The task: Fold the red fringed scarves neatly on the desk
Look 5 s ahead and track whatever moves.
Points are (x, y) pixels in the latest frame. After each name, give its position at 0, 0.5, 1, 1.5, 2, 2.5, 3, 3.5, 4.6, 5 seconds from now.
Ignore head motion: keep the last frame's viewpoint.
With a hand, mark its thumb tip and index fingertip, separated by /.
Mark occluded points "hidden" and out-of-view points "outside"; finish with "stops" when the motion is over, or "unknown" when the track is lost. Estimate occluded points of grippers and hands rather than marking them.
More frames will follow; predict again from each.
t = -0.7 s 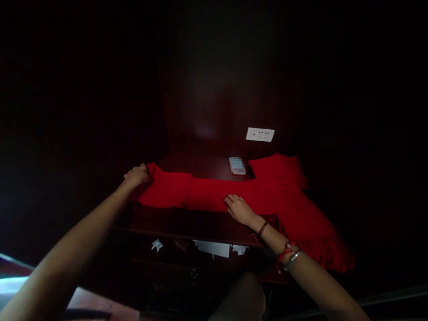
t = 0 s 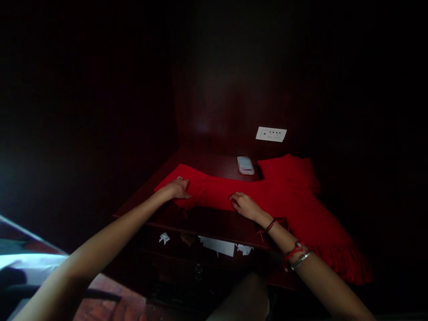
long red fringed scarf: (211, 192) (215, 191) (215, 191) (206, 186) (219, 194) (198, 192) (193, 191) (189, 192) stops
left hand: (191, 195)/(189, 182) (190, 179)/(193, 180) (187, 196)/(191, 192) (181, 171)/(180, 168) unknown
right hand: (233, 202)/(228, 200) (207, 183)/(206, 187) (195, 180)/(201, 179) (214, 169)/(218, 162) (271, 186)/(270, 179) (262, 193)/(259, 183) (276, 199)/(266, 182) (268, 214)/(270, 212) (273, 208)/(271, 196) (263, 204)/(266, 193)

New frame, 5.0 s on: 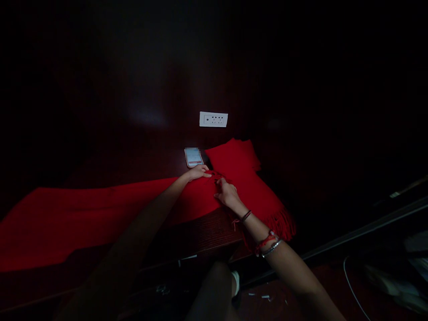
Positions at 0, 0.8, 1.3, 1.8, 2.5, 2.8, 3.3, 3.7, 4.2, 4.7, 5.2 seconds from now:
long red fringed scarf: (119, 212) (119, 212) (120, 211) (120, 212) (143, 207) (150, 206) stops
left hand: (212, 176)/(209, 174) (211, 175)/(211, 173) (208, 174)/(209, 172) (208, 172)/(209, 173) (228, 156)/(227, 154) (215, 180)/(216, 173) (207, 182)/(209, 176) (203, 179)/(204, 174) (215, 195)/(214, 185) (234, 217)/(239, 197) (223, 196)/(232, 187)
right hand: (216, 196)/(217, 184) (219, 193)/(221, 178) (239, 193)/(233, 184) (211, 177)/(213, 169) (231, 157)/(233, 157) (231, 177)/(232, 165) (254, 178)/(249, 161) (250, 198)/(254, 174) (259, 191)/(254, 173) (249, 215)/(245, 183) (257, 182)/(246, 179)

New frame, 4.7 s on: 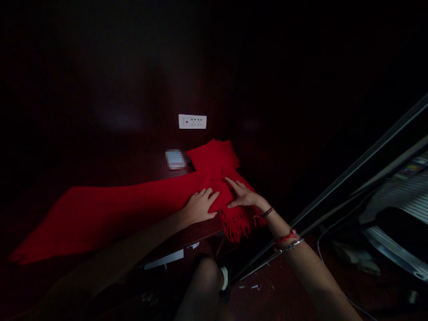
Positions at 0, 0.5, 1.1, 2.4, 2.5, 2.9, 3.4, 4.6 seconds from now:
left hand: (215, 211)/(219, 192) (204, 193)/(212, 184) (217, 194)/(216, 181) (219, 196)/(218, 193) (216, 174)/(215, 174) (215, 167)/(216, 168) (221, 167)/(222, 164) (209, 172)/(212, 167)
right hand: (228, 207)/(224, 179) (234, 178)/(225, 175) (228, 185)/(221, 180) (252, 183)/(247, 184) (239, 178)/(236, 172) (228, 183)/(232, 184) (227, 192)/(228, 191) (223, 201)/(215, 197)

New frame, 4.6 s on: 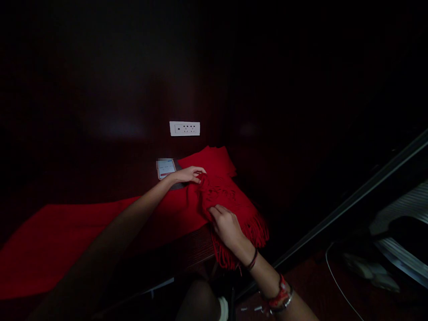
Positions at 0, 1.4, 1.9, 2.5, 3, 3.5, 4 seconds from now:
left hand: (201, 183)/(205, 177) (212, 179)/(211, 179) (214, 178)/(217, 173) (216, 179)/(216, 178) (187, 165)/(188, 165) (218, 178)/(219, 178) (216, 177)/(220, 173)
right hand: (216, 218)/(206, 213) (229, 207)/(228, 199) (223, 200)/(224, 195) (229, 204)/(227, 191) (203, 202)/(192, 188) (229, 206)/(223, 192) (227, 200)/(228, 183)

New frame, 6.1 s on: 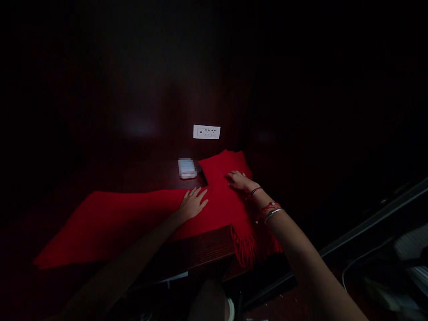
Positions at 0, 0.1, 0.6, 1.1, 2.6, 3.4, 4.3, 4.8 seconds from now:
left hand: (206, 201)/(206, 191) (206, 200)/(205, 190) (194, 192)/(194, 191) (196, 192)/(197, 189) (209, 188)/(209, 192) (220, 199)/(226, 199) (219, 197)/(227, 195) (220, 195)/(224, 196)
right hand: (228, 184)/(224, 179) (230, 183)/(226, 180) (231, 179)/(230, 179) (229, 183)/(225, 178) (242, 186)/(236, 182) (241, 195)/(234, 191) (237, 199)/(229, 195) (238, 196)/(239, 195)

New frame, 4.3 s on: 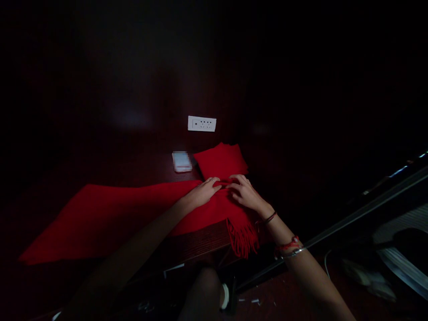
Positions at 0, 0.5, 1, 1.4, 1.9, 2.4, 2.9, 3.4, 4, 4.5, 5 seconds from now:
right hand: (234, 192)/(226, 188) (234, 189)/(235, 188) (247, 180)/(246, 173) (233, 178)/(231, 177) (235, 195)/(234, 194) (229, 186)/(228, 183) (244, 178)/(239, 176) (239, 195)/(234, 188) (236, 192)/(233, 174) (250, 178)/(249, 179) (251, 193)/(246, 192)

